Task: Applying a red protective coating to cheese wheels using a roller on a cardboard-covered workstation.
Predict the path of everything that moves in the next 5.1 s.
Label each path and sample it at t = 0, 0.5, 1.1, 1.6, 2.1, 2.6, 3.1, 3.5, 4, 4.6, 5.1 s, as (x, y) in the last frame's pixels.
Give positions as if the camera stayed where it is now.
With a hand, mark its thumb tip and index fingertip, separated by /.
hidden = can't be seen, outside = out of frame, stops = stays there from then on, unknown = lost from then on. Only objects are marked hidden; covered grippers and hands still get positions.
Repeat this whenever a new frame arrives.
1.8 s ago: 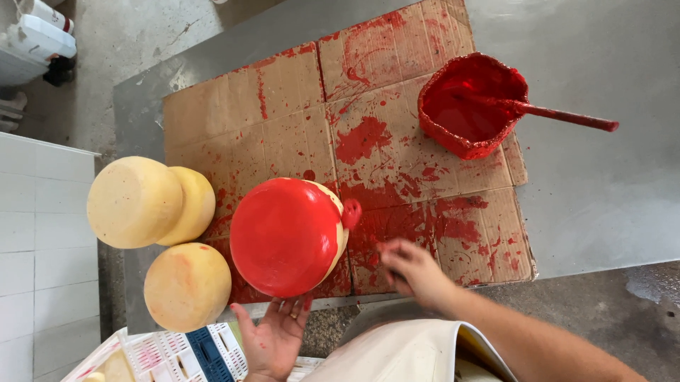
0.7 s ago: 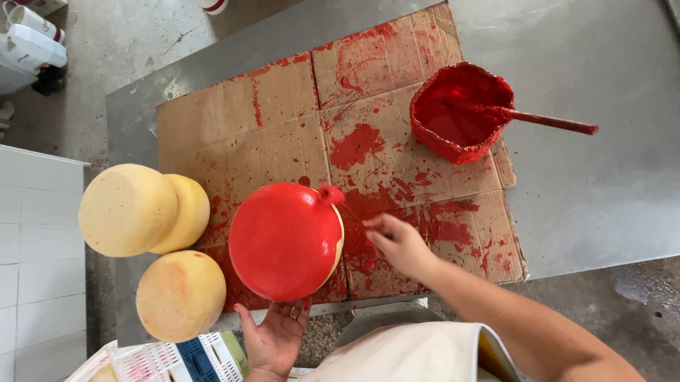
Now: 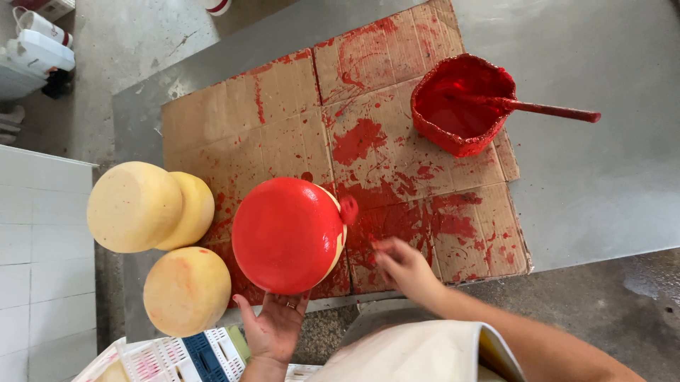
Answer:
small paint roller with black handle: (350, 210) (349, 226) (335, 263) (347, 259) (339, 199) (344, 242) (347, 246) (350, 225) (320, 185) (309, 174) (317, 185)
yellow cheese wheel with red smears: (340, 240) hidden hidden hidden hidden hidden hidden hidden (332, 252) (333, 244) (336, 239)
left hand: (232, 294)/(276, 281) (220, 287)/(262, 275) (205, 268)/(248, 261) (196, 216)/(236, 210) (195, 259)/(240, 246) (198, 268)/(244, 256) (203, 270)/(248, 253) (193, 240)/(234, 228) (198, 267)/(244, 249) (221, 289)/(265, 279) (224, 292)/(265, 279)
right hand: (379, 259)/(374, 255) (378, 279)/(373, 265) (359, 321)/(357, 305) (353, 313)/(350, 307) (356, 248)/(356, 241) (375, 290)/(369, 284) (369, 295)/(367, 289) (365, 280)/(363, 272) (351, 234)/(348, 230) (348, 215)/(344, 210) (358, 225)/(354, 218)

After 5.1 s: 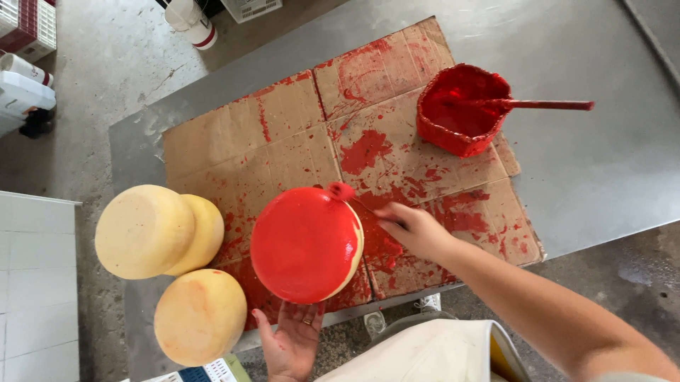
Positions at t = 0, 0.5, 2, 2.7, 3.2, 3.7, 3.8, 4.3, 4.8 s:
small paint roller with black handle: (340, 192) (373, 233) (359, 202) (372, 256) (368, 253) (356, 207) (366, 220) (357, 195) (367, 213)
yellow cheese wheel with red smears: (358, 246) (358, 247) (362, 244) (354, 265) (348, 278) (344, 283) (344, 283) (362, 248) (361, 252)
left hand: (252, 309)/(290, 293) (257, 316)/(290, 299) (261, 320)/(291, 305) (222, 259)/(251, 252) (223, 242)/(259, 238) (220, 247)/(267, 244) (219, 251)/(264, 247) (234, 285)/(278, 279) (237, 279)/(281, 270)
right hand: (383, 227)/(377, 221) (422, 264)/(412, 259) (388, 243)/(386, 248) (405, 290)/(406, 287) (391, 296)/(392, 321) (372, 249)/(376, 277) (381, 265)/(385, 301) (379, 232)/(380, 243) (388, 252)/(390, 259)

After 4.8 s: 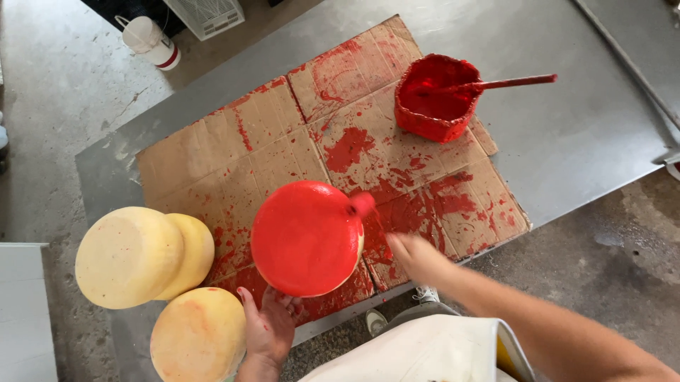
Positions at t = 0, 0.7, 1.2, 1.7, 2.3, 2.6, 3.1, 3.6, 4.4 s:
small paint roller with black handle: (361, 205) (366, 224) (336, 189) (343, 194) (328, 187) (355, 216) (358, 219) (364, 247) (366, 246)
yellow cheese wheel with red smears: (360, 244) (351, 253) (354, 235) (356, 238) (335, 242) stops
left hand: (238, 289)/(282, 275) (228, 201)/(264, 210) (216, 254)/(263, 243) (219, 295)/(255, 284) (228, 321)/(263, 305) (229, 322)/(263, 306) (232, 326)/(266, 307) (220, 337)/(256, 320) (216, 339)/(249, 322)
right hand: (387, 240)/(389, 247) (392, 259)/(403, 286) (365, 214)/(370, 219) (372, 216)/(376, 219) (364, 215)/(367, 233) (387, 236)/(386, 244) (387, 246)/(384, 261) (392, 277)/(396, 281) (382, 288)/(384, 293)

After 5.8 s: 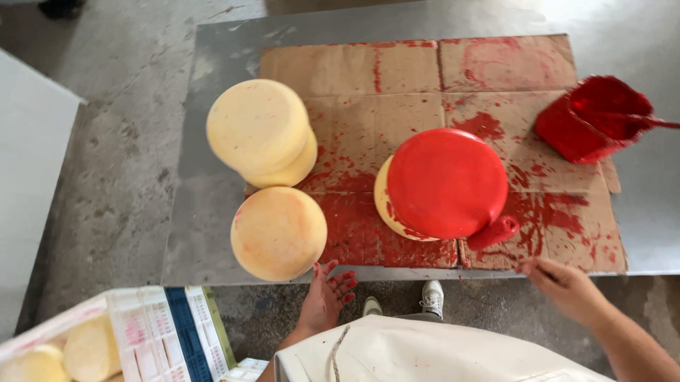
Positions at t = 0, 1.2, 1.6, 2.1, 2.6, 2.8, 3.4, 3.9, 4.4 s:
small paint roller with black handle: (494, 233) (436, 240) (404, 213) (494, 233) (536, 133) (460, 125) (480, 190) (511, 196) (471, 160)
left hand: (315, 265)/(337, 262) (309, 278)/(332, 272) (314, 279)/(334, 274) (318, 273)/(342, 272) (347, 260)/(371, 260) (348, 266)/(371, 266) (346, 266)/(368, 264) (356, 256)/(380, 255) (365, 248)/(387, 246)
right hand: (526, 273)/(518, 273) (481, 279)/(472, 268) (431, 253)/(433, 261) (535, 254)/(537, 259) (568, 180)/(567, 184) (526, 162)/(511, 143) (549, 213)/(524, 187) (586, 216)/(564, 197) (538, 188)/(519, 168)

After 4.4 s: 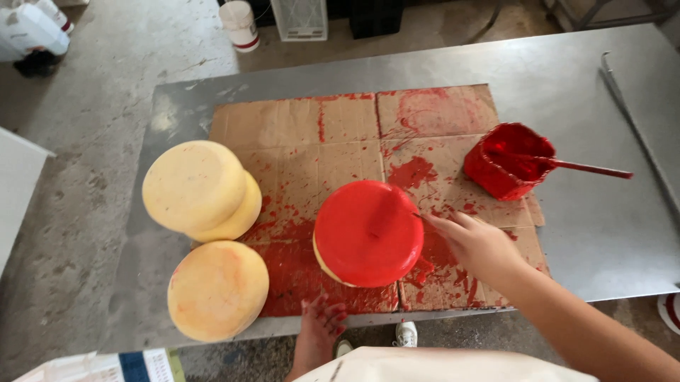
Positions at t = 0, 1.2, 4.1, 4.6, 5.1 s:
small paint roller with black handle: (388, 212) (526, 187) hidden hidden hidden
left hand: (302, 301)/(327, 296) (318, 288)/(328, 280) outside outside outside
right hand: (448, 236)/(429, 218) (523, 224)/(528, 219) unknown

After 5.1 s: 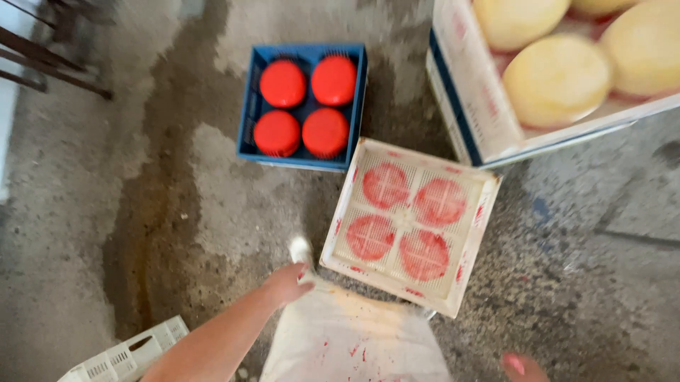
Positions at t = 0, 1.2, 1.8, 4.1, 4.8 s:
white plastic crate with red stains: (409, 224) (377, 197) (289, 100) hidden hidden
left hand: (314, 284)/(307, 264) (304, 211)/(300, 208) (224, 114)/(215, 110) outside outside

